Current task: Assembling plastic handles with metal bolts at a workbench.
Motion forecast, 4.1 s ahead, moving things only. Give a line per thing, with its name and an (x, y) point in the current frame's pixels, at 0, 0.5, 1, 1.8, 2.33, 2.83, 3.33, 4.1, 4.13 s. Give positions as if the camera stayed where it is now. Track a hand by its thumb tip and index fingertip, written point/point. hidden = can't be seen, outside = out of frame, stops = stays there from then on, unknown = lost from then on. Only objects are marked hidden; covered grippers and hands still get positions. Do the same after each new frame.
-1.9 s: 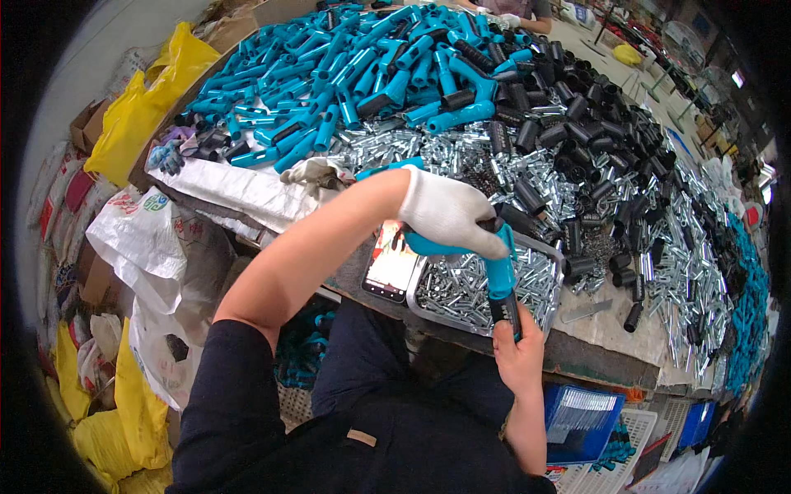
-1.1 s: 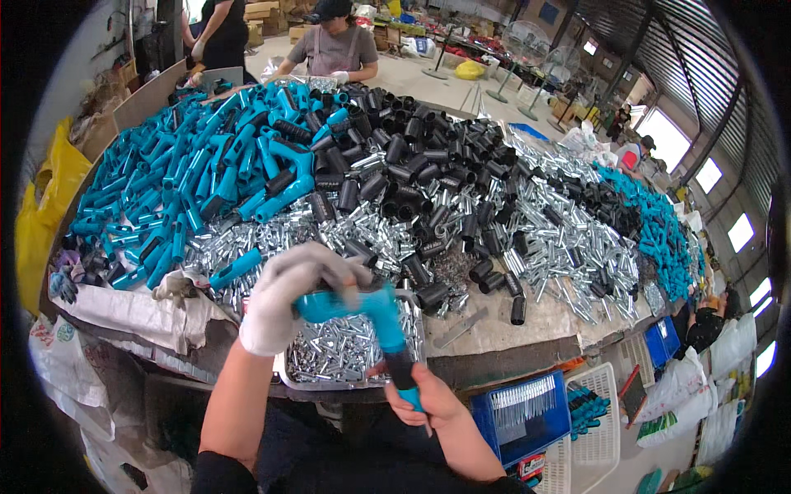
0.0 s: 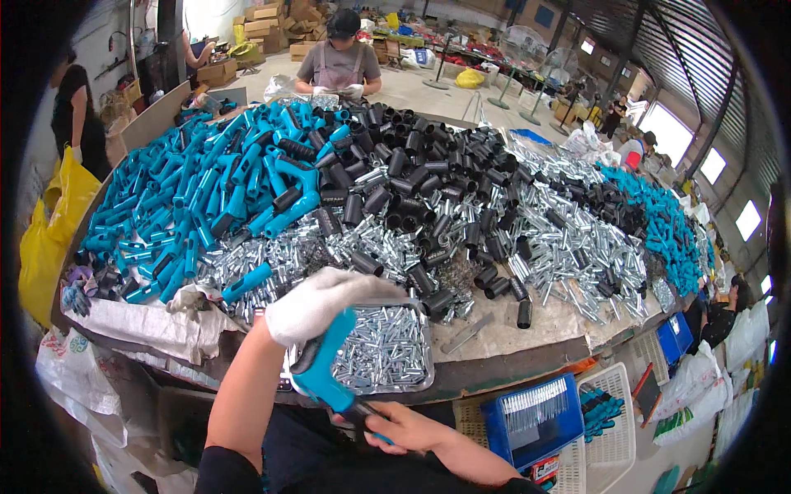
teal angled handle assembly with black grip: (331, 390) (374, 349) (401, 311) (496, 376) (497, 395) (497, 382) (498, 383) (489, 382) (490, 382)
small metal fitting: hidden hidden hidden hidden hidden (369, 356) (364, 373) (378, 375) (380, 377)
left hand: (372, 286)/(398, 296) (388, 310)/(400, 319) (427, 291)/(422, 283) (311, 264)/(301, 260) (298, 263)/(297, 260) (376, 366)/(374, 348) (379, 388)/(377, 368) (388, 383)/(391, 338) (390, 385)/(393, 339)
right hand: (365, 419)/(346, 419) (377, 420)/(354, 391) (370, 398)/(378, 394) (441, 376)/(411, 369) (428, 384)/(402, 367) (424, 377)/(424, 358) (418, 386)/(418, 368) (437, 376)/(431, 363) (439, 374)/(433, 362)

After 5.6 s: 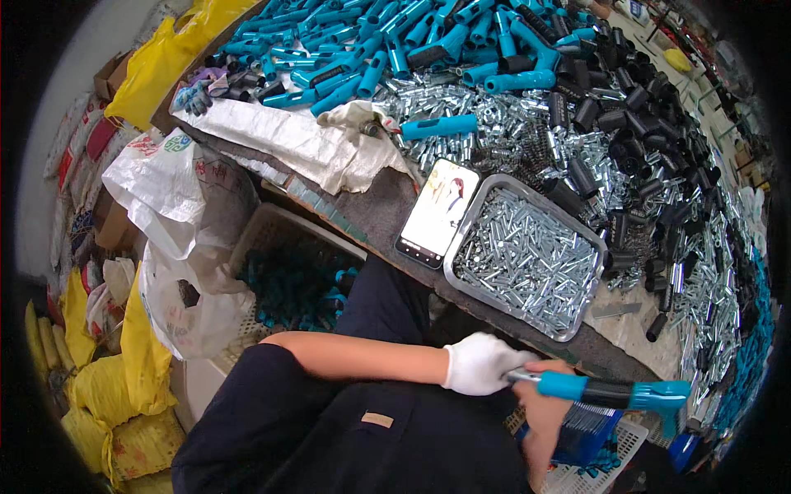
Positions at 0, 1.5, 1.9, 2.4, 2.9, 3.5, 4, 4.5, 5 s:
teal angled handle assembly with black grip: (624, 395) hidden hidden hidden (448, 336) (251, 240) hidden hidden hidden
left hand: (508, 379)/(536, 352) (434, 323)/(442, 313) (464, 362)/(475, 354) (479, 360)/(492, 352) (459, 349)/(462, 337) (276, 254)/(277, 246) (392, 327)/(375, 321) outside outside/(495, 478)
right hand: (529, 376)/(540, 368) (485, 295)/(493, 288) (471, 312)/(477, 306) (485, 340)/(483, 335) (488, 353)/(479, 349) (488, 312)/(470, 309) (474, 349)/(461, 348) (580, 354)/(571, 346) (669, 274)/(675, 278)

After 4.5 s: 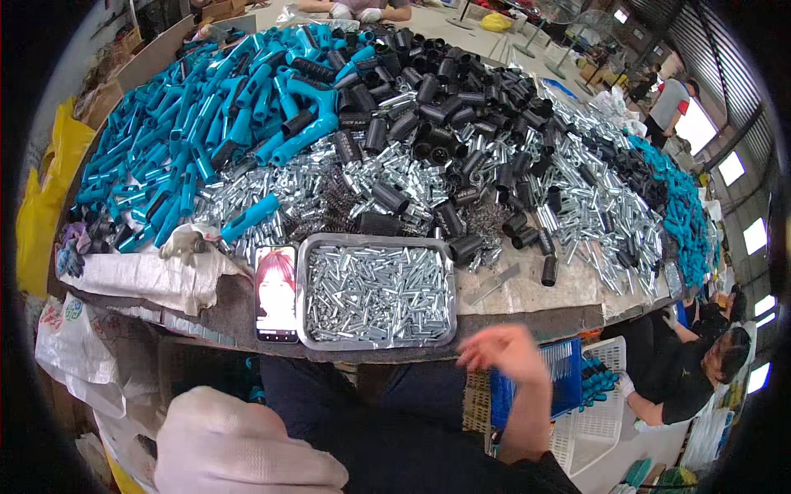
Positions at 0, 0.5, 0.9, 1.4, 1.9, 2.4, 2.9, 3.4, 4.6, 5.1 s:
shiny metal tube: hidden hidden hidden (559, 218) (467, 294) (432, 328) (416, 346) (388, 305) (413, 393) (390, 313)
left hand: outside outside (381, 381)/(355, 396) (409, 364)/(386, 370) (442, 332)/(434, 300) (420, 358)/(417, 350) (416, 361)/(402, 348) (390, 317)/(384, 307) (410, 411)/(414, 370) (397, 328)/(387, 318)
right hand: (478, 345)/(465, 342) (545, 221)/(555, 220) (539, 227)/(556, 229) (546, 218)/(551, 232) (480, 279)/(474, 280) (462, 312)/(421, 313) (413, 343)/(421, 340) (459, 203)/(464, 200) (424, 406)/(422, 386) (476, 381)/(465, 381)

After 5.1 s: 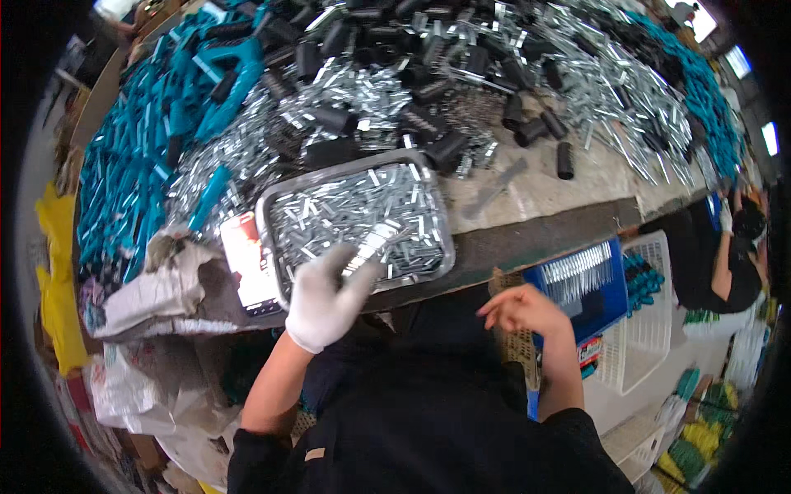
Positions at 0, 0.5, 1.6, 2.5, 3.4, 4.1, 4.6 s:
shiny metal tube: (362, 257) (339, 236) (352, 239) (361, 267) (357, 279) stops
thin metal rod with cylindrical end: hidden hidden hidden (420, 222) (486, 192) (415, 233) (399, 244)
left hand: (373, 274)/(363, 263) (343, 248)/(346, 263) (356, 251)/(356, 258) (383, 274)/(381, 280) (342, 296)/(356, 289) (360, 292)/(361, 279) (362, 285)/(363, 273)
right hand: (500, 308)/(487, 309) (547, 288)/(552, 287) (539, 283)/(542, 287) (428, 230)/(412, 231) (514, 176)/(502, 170) (433, 210)/(422, 214) (424, 217)/(399, 216)

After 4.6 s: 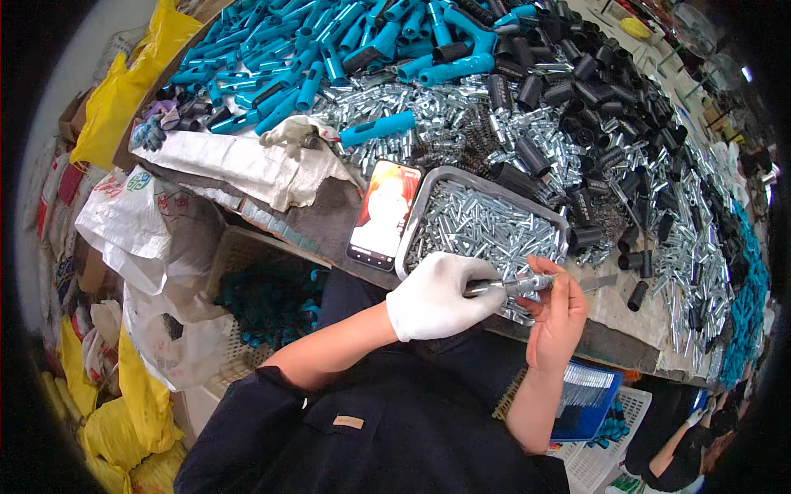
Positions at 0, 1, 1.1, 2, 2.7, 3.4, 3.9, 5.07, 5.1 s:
shiny metal tube: (484, 288) (495, 265) (497, 265) (493, 281) (483, 294) hidden hidden (511, 313) (510, 319)
straight teal slotted sleeve: (377, 128) (377, 128) (377, 128) (585, 296) (520, 303) (480, 245) (494, 244) (549, 261) (542, 260)
left hand: (498, 296)/(492, 286) (495, 270)/(489, 270) (496, 270)/(490, 271) (500, 291)/(494, 286) (500, 296)/(499, 291) (472, 263)/(471, 245) (486, 267)/(482, 236) (477, 258)/(480, 255) (476, 257)/(478, 255)
right hand: (562, 274)/(542, 262) (495, 171)/(495, 143) (422, 158)/(411, 133) (608, 290)/(607, 285) (548, 291)/(527, 294) (519, 263)/(523, 263) (515, 261)/(525, 260) (561, 262)/(536, 258) (556, 261)/(530, 258)

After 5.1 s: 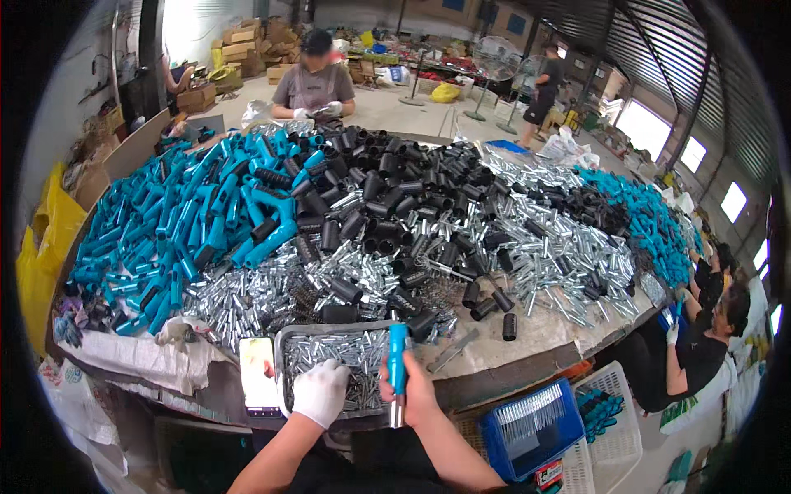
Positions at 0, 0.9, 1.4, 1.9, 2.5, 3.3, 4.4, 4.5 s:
shiny metal tube: (397, 411) (384, 428) (403, 432) (401, 421) (396, 420) (394, 421) (415, 424) (415, 424)
straight teal slotted sleeve: (397, 357) (364, 379) (376, 384) (378, 371) (372, 371) (373, 372) (388, 369) (386, 371)
left hand: (343, 380)/(344, 378) (360, 388)/(350, 387) (376, 387)/(370, 387) (272, 386)/(261, 380) (351, 388)/(341, 373) (248, 358)/(238, 345) (370, 383)/(369, 377) (370, 385)/(367, 379)
right hand: (407, 352)/(385, 361) (372, 377)/(357, 362) (395, 375)/(372, 375) (392, 360)/(378, 352) (390, 359)/(367, 358) (389, 359)/(366, 360) (404, 358)/(373, 361) (404, 358)/(373, 359)

